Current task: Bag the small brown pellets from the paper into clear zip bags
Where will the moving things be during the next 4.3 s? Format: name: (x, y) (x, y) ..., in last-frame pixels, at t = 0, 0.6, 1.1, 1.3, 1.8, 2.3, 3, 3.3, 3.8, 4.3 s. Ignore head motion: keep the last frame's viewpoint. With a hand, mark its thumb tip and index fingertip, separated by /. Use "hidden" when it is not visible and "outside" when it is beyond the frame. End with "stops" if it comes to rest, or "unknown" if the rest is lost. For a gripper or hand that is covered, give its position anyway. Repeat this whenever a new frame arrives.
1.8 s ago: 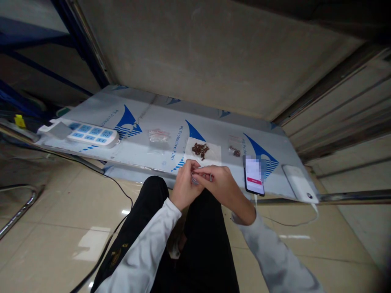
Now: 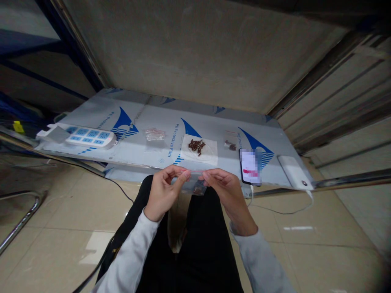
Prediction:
clear zip bag: (194, 182) (197, 184) (203, 186) (208, 187) (230, 161) (230, 141) stops
clear zip bag: hidden hidden hidden hidden hidden hidden (149, 140) (149, 139) (187, 165) (188, 169)
left hand: (191, 173)/(188, 176) (199, 181)/(198, 180) (210, 183)/(208, 183) (208, 179)/(210, 180) (179, 156)/(183, 161) (156, 147)/(146, 144) (142, 143)/(143, 143) (148, 146)/(155, 146) (187, 166)/(186, 165) (186, 173)/(183, 182)
right hand: (203, 175)/(201, 175) (200, 181)/(199, 182) (213, 184)/(204, 180) (217, 178)/(211, 176) (236, 148)/(238, 146) (229, 142)/(232, 134) (183, 152)/(181, 143) (177, 153)/(181, 143) (190, 170)/(185, 162) (197, 173)/(190, 169)

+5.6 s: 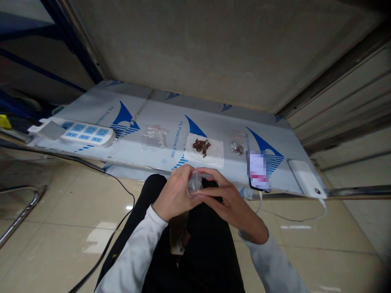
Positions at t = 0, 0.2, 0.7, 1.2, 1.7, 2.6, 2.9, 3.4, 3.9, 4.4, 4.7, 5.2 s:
left hand: (200, 192)/(197, 178) (199, 193)/(195, 180) (197, 187)/(195, 180) (200, 185)/(193, 179) (201, 184)/(193, 181) (201, 182)/(198, 175) (205, 188)/(197, 179) (206, 192)/(206, 173) (202, 185)/(192, 176) (203, 186)/(193, 181) (201, 181)/(193, 177) (199, 178)/(196, 171)
right hand: (201, 197)/(191, 195) (204, 195)/(195, 193) (207, 192)/(197, 191) (207, 185)/(200, 191) (210, 160)/(207, 155) (195, 181)/(194, 178) (199, 184)/(197, 177) (204, 181)/(198, 183) (207, 153)/(210, 150) (208, 153)/(206, 150) (209, 153)/(206, 149) (192, 175)/(190, 168)

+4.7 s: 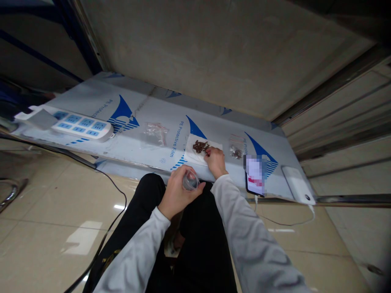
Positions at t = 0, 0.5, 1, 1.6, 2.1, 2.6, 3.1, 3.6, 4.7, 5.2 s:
clear zip bag: (191, 181) (191, 178) (190, 181) (190, 178) (202, 182) (210, 188) (208, 191) (208, 197) (213, 197) (239, 149)
left hand: (202, 184)/(194, 179) (200, 180)/(198, 173) (201, 182)/(195, 174) (200, 180)/(193, 174) (209, 185)/(205, 177) (207, 181)/(204, 179) (205, 186)/(202, 185) (205, 189)/(202, 187) (210, 188)/(215, 195) (170, 165)/(166, 163)
right hand: (209, 156)/(206, 152) (195, 177)/(194, 169) (199, 183)/(196, 177) (210, 151)/(210, 150) (201, 188)/(200, 190) (215, 191)/(218, 173) (216, 190)/(213, 184) (219, 192)/(216, 191) (224, 188)/(218, 188) (246, 143)/(245, 143)

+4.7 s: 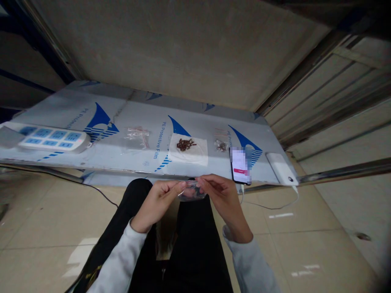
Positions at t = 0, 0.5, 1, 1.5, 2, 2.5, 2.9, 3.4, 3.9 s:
clear zip bag: (191, 191) (222, 141) stops
clear zip bag: hidden hidden (131, 150) (153, 165) (172, 181) (176, 189) (180, 192) (163, 195) (158, 190)
left hand: (187, 183)/(194, 190) (147, 166)/(146, 165) (129, 154)/(125, 154) (142, 171)/(136, 177) (176, 187)/(175, 184) (173, 195)/(170, 203) (181, 211)/(184, 182) (175, 191)/(165, 185) (169, 187)/(162, 184)
right hand: (200, 182)/(196, 182) (228, 135)/(228, 135) (217, 148)/(217, 140) (172, 168)/(167, 166) (178, 189)/(172, 179) (186, 191)/(181, 181) (179, 198)/(174, 191) (197, 146)/(194, 143) (191, 140)/(191, 139)

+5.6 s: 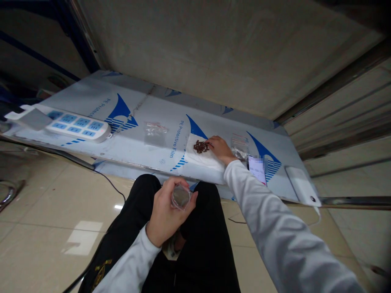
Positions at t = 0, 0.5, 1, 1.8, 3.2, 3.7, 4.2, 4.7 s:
clear zip bag: (181, 196) (182, 194) (188, 191) (179, 191) (187, 181) (190, 172) (197, 182) (200, 184)
small brown pellets: hidden (207, 146) (190, 190) hidden hidden hidden hidden hidden
left hand: (193, 195)/(187, 189) (195, 192)/(188, 187) (198, 191)/(195, 183) (193, 190)/(185, 183) (192, 167)/(189, 168) (187, 167)/(187, 164) (198, 177)/(195, 174) (202, 181)/(199, 180)
right hand: (209, 145)/(204, 145) (208, 147)/(206, 146) (192, 192)/(191, 191) (206, 151)/(205, 151) (204, 154)/(200, 150) (209, 159)/(202, 157) (209, 179)/(207, 176) (211, 182)/(210, 180)

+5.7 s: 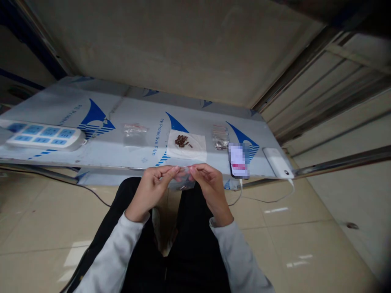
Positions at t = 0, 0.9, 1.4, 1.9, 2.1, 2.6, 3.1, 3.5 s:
clear zip bag: (183, 178) (221, 138) stops
clear zip bag: hidden hidden (135, 135) (130, 133) (142, 138) (181, 162) (180, 190) (178, 186)
left hand: (181, 170)/(187, 174) (130, 149)/(129, 149) (132, 143)/(129, 141) (121, 136)/(122, 135) (144, 144)/(145, 147) (170, 166)/(167, 171) (184, 182)/(182, 185) (182, 195)/(181, 191)
right hand: (192, 170)/(189, 171) (201, 152)/(203, 144) (193, 159)/(193, 153) (193, 163)/(193, 157) (190, 158)/(188, 155) (193, 160)/(191, 159) (186, 195)/(180, 187) (181, 195)/(182, 184)

